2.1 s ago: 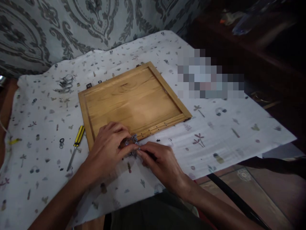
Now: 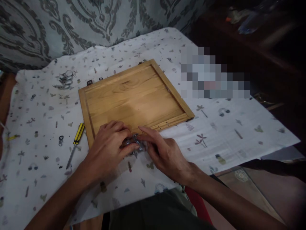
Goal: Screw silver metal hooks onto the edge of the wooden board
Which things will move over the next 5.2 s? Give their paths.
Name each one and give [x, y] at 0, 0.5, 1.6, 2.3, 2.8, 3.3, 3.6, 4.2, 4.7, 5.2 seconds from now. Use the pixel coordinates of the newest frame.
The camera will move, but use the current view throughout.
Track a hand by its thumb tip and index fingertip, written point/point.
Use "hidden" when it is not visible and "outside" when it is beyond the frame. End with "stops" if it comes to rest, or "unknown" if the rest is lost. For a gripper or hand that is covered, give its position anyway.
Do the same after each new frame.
left hand: [136, 143]/[133, 140] [130, 137]/[132, 138] [139, 148]/[130, 140] stops
right hand: [150, 143]/[137, 125] [153, 145]/[137, 131] [150, 145]/[136, 129] [150, 142]/[137, 132] [150, 143]/[138, 131] [151, 143]/[137, 132] [151, 143]/[138, 132] [163, 140]/[155, 126] [163, 139]/[153, 128] [161, 138]/[152, 129]

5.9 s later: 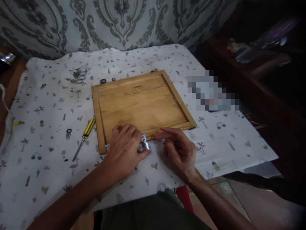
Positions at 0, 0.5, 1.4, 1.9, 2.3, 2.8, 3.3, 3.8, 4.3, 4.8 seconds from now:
small screw: hidden hidden hidden hidden hidden [150, 120] [153, 128] [149, 136] [144, 137] [145, 138]
right hand: [166, 138]/[160, 129] [131, 122]/[125, 115] unknown

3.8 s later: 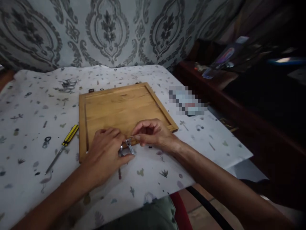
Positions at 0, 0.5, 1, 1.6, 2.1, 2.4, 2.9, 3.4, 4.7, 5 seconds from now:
small screw: [132, 136] [130, 140] stops
right hand: [133, 137]/[134, 135] [130, 139]/[129, 141] [130, 140]/[129, 142] [127, 141]/[129, 141] [124, 142]/[127, 139] [126, 141]/[128, 140] [125, 139]/[128, 141] [127, 142]/[127, 142] stops

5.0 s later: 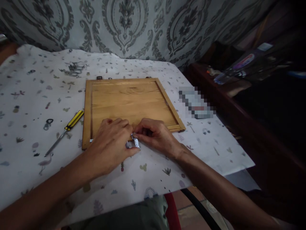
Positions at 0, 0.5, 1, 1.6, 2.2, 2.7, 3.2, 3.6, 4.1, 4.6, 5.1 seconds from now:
yellow and black screwdriver: [67, 128] [67, 128] [67, 128] [67, 128] [67, 128] [67, 128] [71, 129] [49, 116] [153, 95] [158, 114] [152, 118]
right hand: [132, 135]/[135, 135] [135, 133]/[133, 133] [134, 135]/[134, 136] [134, 135]/[135, 135] [137, 127]/[140, 132] [81, 113]/[81, 116] [82, 119]/[77, 121] [71, 107]/[65, 108] [165, 79]/[170, 83] [166, 109]/[173, 101] [160, 113]/[163, 106]

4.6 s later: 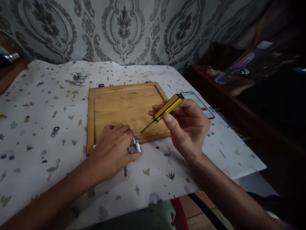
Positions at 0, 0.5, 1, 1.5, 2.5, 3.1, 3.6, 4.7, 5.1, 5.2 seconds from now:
yellow and black screwdriver: [156, 120] [150, 124] [148, 125] [143, 129] [144, 132] [137, 128] [138, 127] [143, 127] [153, 118] [154, 117]
right hand: [164, 115]/[170, 106] [158, 118]/[161, 112] [155, 121]/[158, 111] [150, 126]/[153, 116] [148, 132]/[155, 125] [136, 128]/[146, 119] [140, 125]/[144, 118] [144, 128]/[147, 122] [156, 106]/[158, 110] [154, 103]/[156, 108]

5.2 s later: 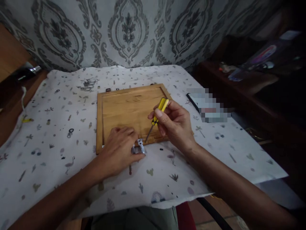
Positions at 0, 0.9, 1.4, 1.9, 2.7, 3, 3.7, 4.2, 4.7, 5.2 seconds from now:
yellow and black screwdriver: [154, 122] [145, 127] [147, 132] stops
small screw: hidden hidden hidden hidden [146, 136] [142, 140] stops
right hand: [154, 109]/[158, 113] [140, 122]/[140, 117] [93, 97]/[96, 94] [77, 100]/[79, 95] [144, 136]/[146, 133] [143, 141]/[142, 135] [144, 144]/[141, 142] [144, 142]/[143, 143] [144, 143]/[141, 144] [144, 144]/[140, 146]

